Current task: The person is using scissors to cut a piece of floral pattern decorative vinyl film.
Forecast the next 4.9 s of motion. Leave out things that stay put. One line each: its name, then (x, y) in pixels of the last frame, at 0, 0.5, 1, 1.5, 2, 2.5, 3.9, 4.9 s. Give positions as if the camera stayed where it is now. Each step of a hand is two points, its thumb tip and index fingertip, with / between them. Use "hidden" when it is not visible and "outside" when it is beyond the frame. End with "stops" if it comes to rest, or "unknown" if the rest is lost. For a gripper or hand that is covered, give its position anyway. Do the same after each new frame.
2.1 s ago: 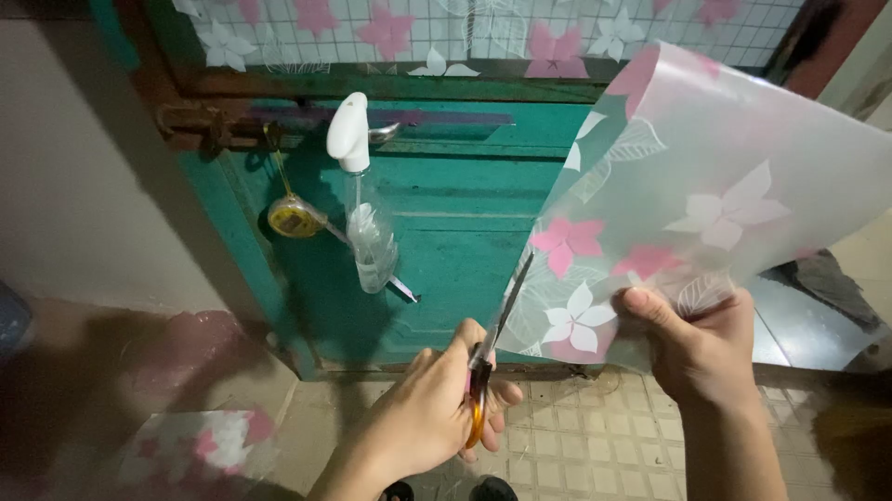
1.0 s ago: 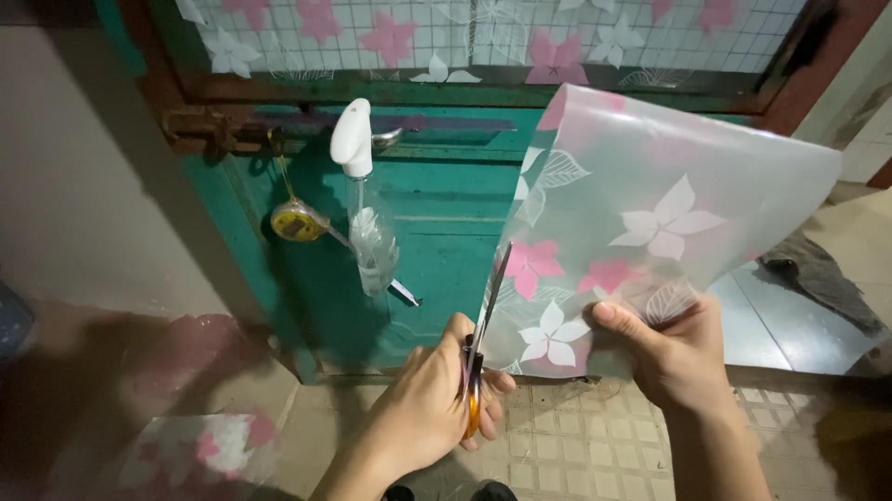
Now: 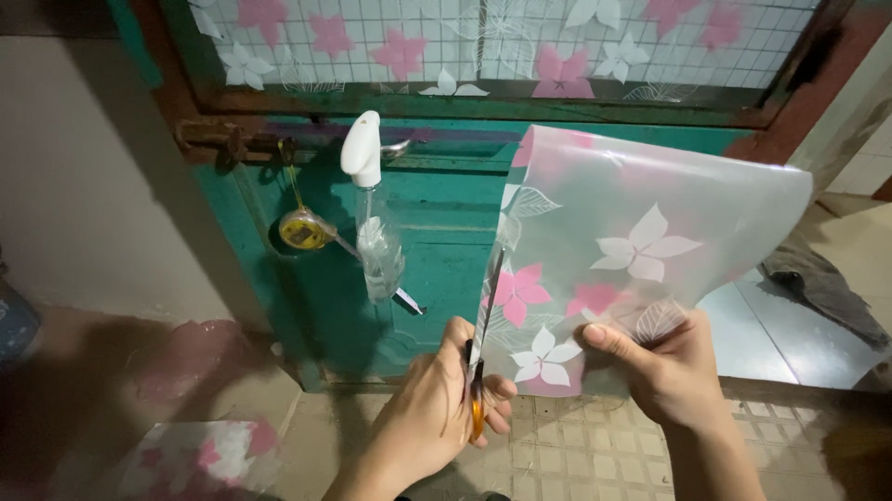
orange and black handled scissors: (479, 349) (487, 352) (524, 376) (522, 379) (518, 372) (518, 373) (503, 369) (496, 364)
frosted floral vinyl film piece: (630, 252) (622, 252) (670, 306) (662, 301) (655, 303) (651, 305) (612, 336) (599, 342)
left hand: (498, 378)/(480, 350) (505, 383)/(493, 364) (536, 421)/(519, 397) (527, 420)/(525, 385) (537, 409)/(516, 387) (538, 416)/(515, 383) (515, 402)/(508, 380) (506, 399)/(501, 387)
right hand: (593, 335)/(597, 328) (660, 376)/(626, 304) (745, 317)/(753, 240) (705, 294)/(755, 236) (698, 298)/(746, 233) (689, 297)/(742, 233) (646, 318)/(687, 245) (630, 326)/(664, 249)

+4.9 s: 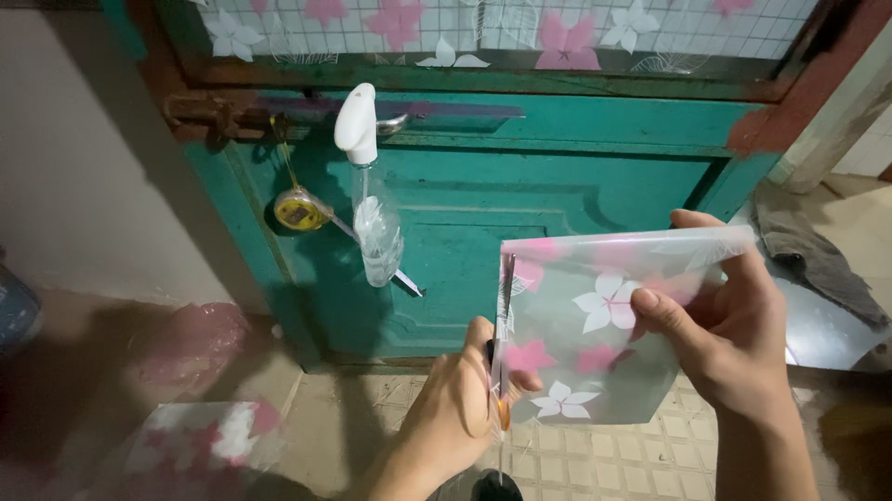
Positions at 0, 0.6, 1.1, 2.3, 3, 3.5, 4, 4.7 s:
orange and black handled scissors: (499, 342) (499, 338) (494, 335) (418, 310) (438, 309) (415, 295) (430, 302) (297, 270)
frosted floral vinyl film piece: (606, 320) (606, 326) (602, 326) (602, 331) (596, 308) (580, 367) (631, 292) (552, 260)
left hand: (510, 377)/(505, 366) (511, 383)/(504, 347) (514, 380)/(496, 344) (484, 342)/(461, 317) (503, 347)/(455, 327) (488, 359)/(435, 321) (465, 370)/(432, 317) (361, 273)/(320, 266)
right hand: (639, 303)/(678, 223) (638, 304)/(673, 226) (635, 308)/(668, 227) (640, 304)/(670, 223) (685, 275)/(718, 190) (678, 339)/(668, 279) (704, 252)/(680, 251) (731, 249)/(718, 236)

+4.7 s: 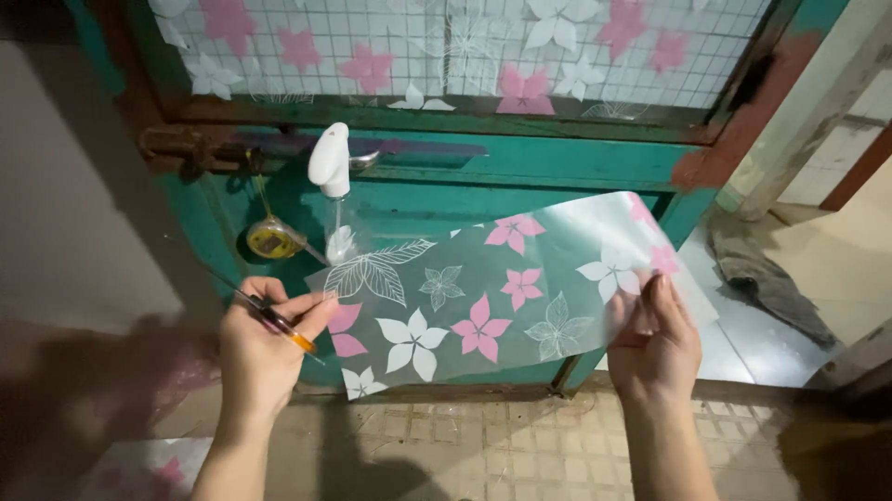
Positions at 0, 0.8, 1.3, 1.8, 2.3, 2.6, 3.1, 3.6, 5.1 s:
orange and black handled scissors: (261, 309) (230, 312) (244, 312) (307, 316) (330, 328) (339, 305) (337, 311) (295, 329) (280, 352)
frosted floral vinyl film piece: (509, 295) (526, 281) (526, 280) (428, 350) (420, 336) (476, 366) (453, 342) (419, 312) (470, 380)
left hand: (326, 311)/(285, 304) (288, 307)/(248, 295) (310, 310)/(274, 297) (378, 317)/(344, 317) (393, 327)/(378, 319) (404, 342)/(360, 294) (394, 330)/(361, 307) (349, 334)/(330, 316) (358, 360)/(314, 330)
right hand: (668, 283)/(656, 271) (702, 289)/(727, 281) (699, 293)/(719, 280) (458, 391)/(456, 363) (430, 418)/(428, 360) (542, 330)/(540, 297) (516, 354)/(513, 286) (509, 333)/(504, 307) (569, 344)/(577, 364)

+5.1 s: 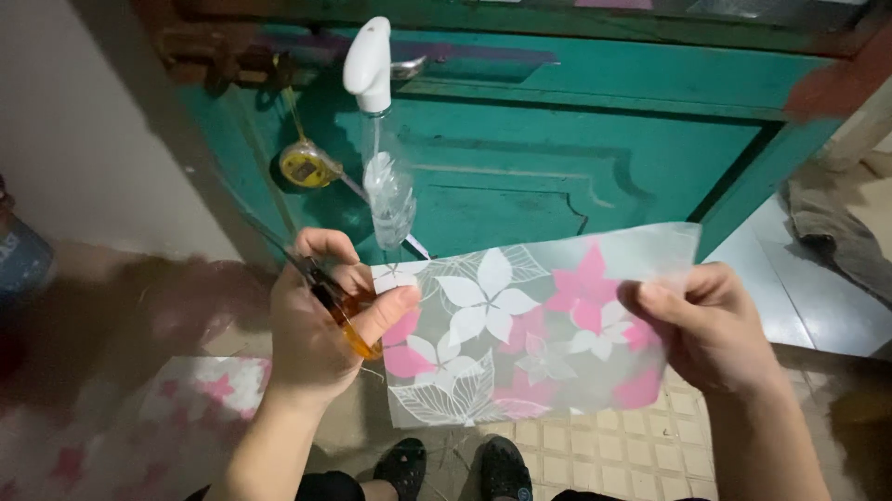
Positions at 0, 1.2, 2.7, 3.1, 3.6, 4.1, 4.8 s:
orange and black handled scissors: (316, 283) (323, 280) (391, 320) (448, 342) (374, 288) (413, 286) (387, 293)
frosted floral vinyl film piece: (530, 327) (531, 324) (632, 227) (650, 243) (624, 291) (586, 332) (570, 294)
left hand: (403, 297)/(354, 260) (408, 307)/(363, 274) (477, 334)/(434, 323) (505, 361)/(478, 343) (427, 298)/(416, 290) (465, 322)/(437, 308) (460, 326)/(417, 316)
right hand: (649, 293)/(657, 317) (681, 261)/(675, 250) (624, 282)/(669, 229) (661, 274)/(691, 232) (618, 321)/(620, 300) (597, 342)/(598, 301) (651, 254)/(644, 198)

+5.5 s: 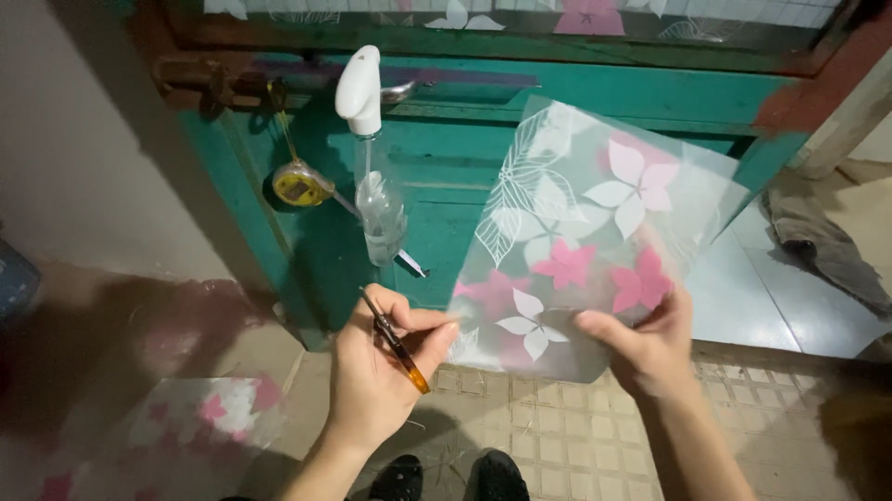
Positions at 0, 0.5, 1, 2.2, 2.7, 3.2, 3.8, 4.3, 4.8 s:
orange and black handled scissors: (385, 330) (379, 319) (391, 318) (337, 313) (350, 309) (388, 314) (372, 319) (369, 318) (387, 325)
frosted floral vinyl film piece: (585, 239) (594, 246) (592, 265) (510, 305) (529, 283) (591, 234) (542, 244) (561, 229) (626, 207)
left hand: (450, 339)/(409, 328) (452, 339)/(409, 326) (458, 357)/(419, 324) (421, 320)/(378, 315) (419, 312)/(378, 298) (455, 343)/(417, 326) (447, 337)/(401, 331) (444, 334)/(398, 331) (444, 342)/(414, 330)
right hand: (582, 325)/(604, 256) (570, 316)/(587, 293) (587, 309)/(588, 304) (556, 311)/(560, 341) (530, 318)/(530, 312) (588, 283)/(603, 277) (550, 323)/(681, 214) (548, 355)/(591, 229) (597, 340)/(661, 208)

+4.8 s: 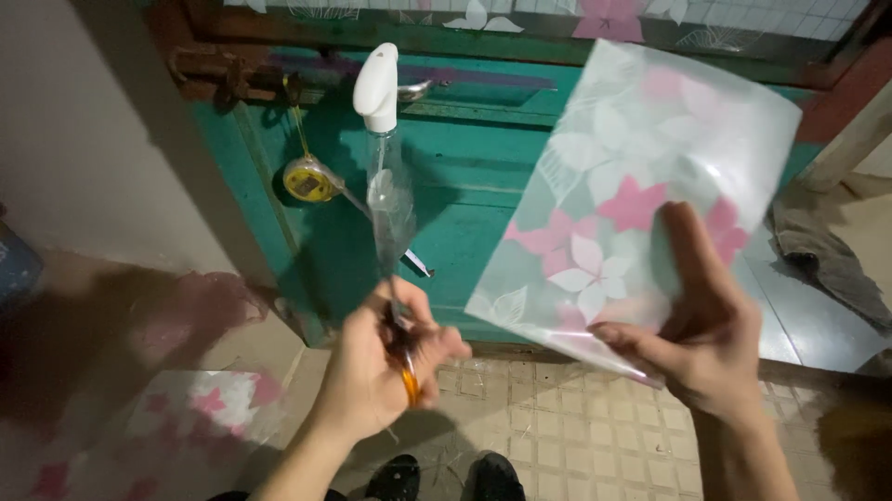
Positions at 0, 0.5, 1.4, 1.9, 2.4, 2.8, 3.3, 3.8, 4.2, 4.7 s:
orange and black handled scissors: (397, 320) (470, 363) (471, 339) (472, 341) (469, 340) (468, 337) (363, 303) (379, 327) (417, 332) (360, 325)
frosted floral vinyl film piece: (641, 212) (694, 196) (685, 181) (687, 184) (674, 191) (672, 185) (567, 251) (549, 300) (563, 319) (529, 330)
left hand: (454, 340)/(424, 327) (463, 326)/(478, 378) (471, 389)/(470, 366) (465, 387)/(476, 369) (474, 375)/(472, 368) (463, 329)/(475, 377) (427, 333)/(414, 305) (459, 349)/(420, 331) (480, 376)/(444, 346) (445, 327)/(397, 323)
right hand: (606, 344)/(676, 215) (649, 337)/(755, 209) (649, 327)/(730, 217) (650, 325)/(725, 221) (634, 330)/(706, 222) (632, 329)/(701, 221) (574, 365)/(587, 272) (599, 334)/(600, 281) (624, 312)/(625, 280) (640, 366)/(649, 316)

